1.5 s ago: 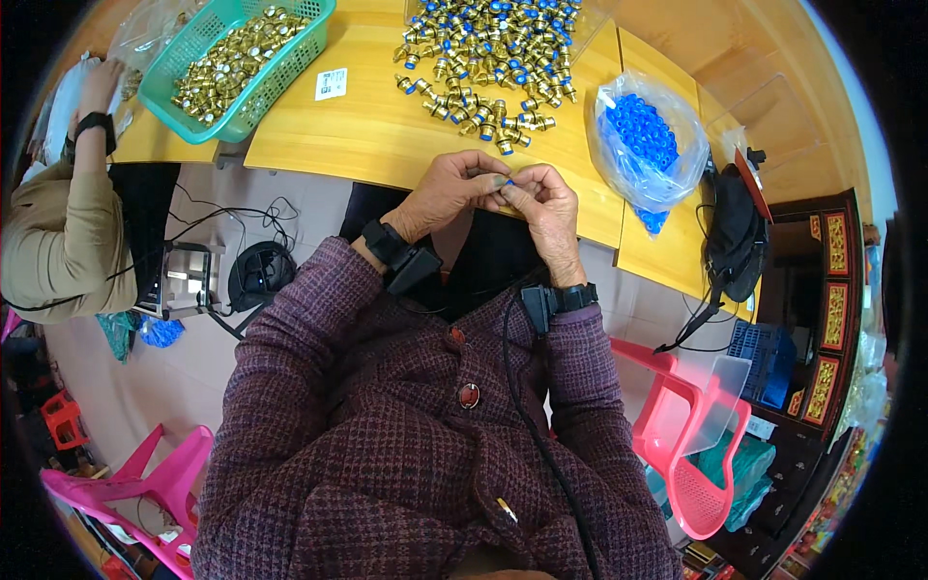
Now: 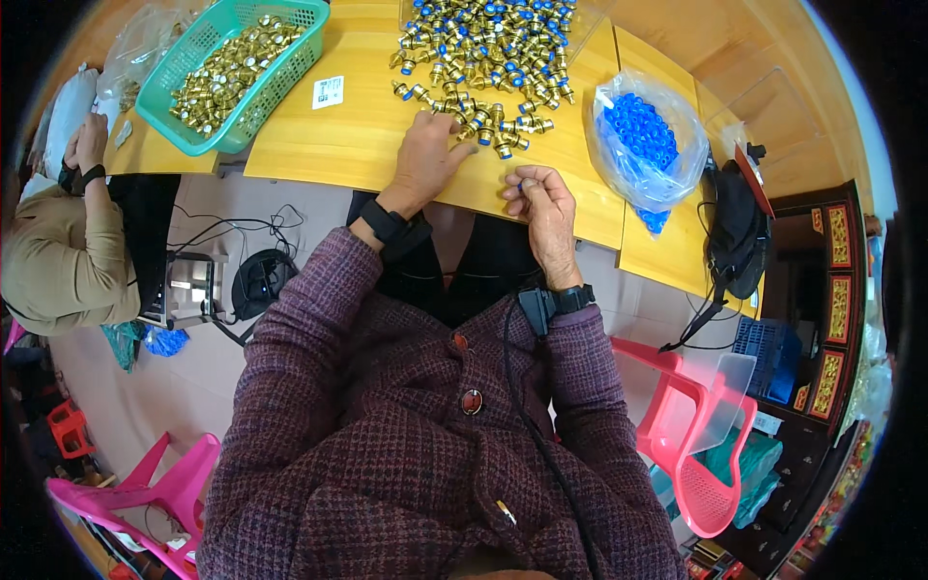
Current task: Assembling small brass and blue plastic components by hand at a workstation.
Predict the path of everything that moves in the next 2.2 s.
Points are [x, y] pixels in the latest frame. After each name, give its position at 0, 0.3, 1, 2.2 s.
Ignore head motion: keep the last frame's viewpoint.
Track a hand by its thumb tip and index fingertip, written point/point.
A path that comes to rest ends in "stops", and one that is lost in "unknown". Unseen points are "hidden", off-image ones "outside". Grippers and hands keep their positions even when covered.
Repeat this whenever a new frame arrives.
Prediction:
brass fitting: [467, 130] [466, 130] [499, 174] [496, 184]
left hand: [467, 138]/[455, 131] [459, 139]/[452, 133] [486, 170]/[489, 173] [498, 180]/[504, 181]
right hand: [528, 180]/[517, 172] [527, 180]/[516, 173] [512, 184]/[511, 168] [501, 192]/[511, 184]

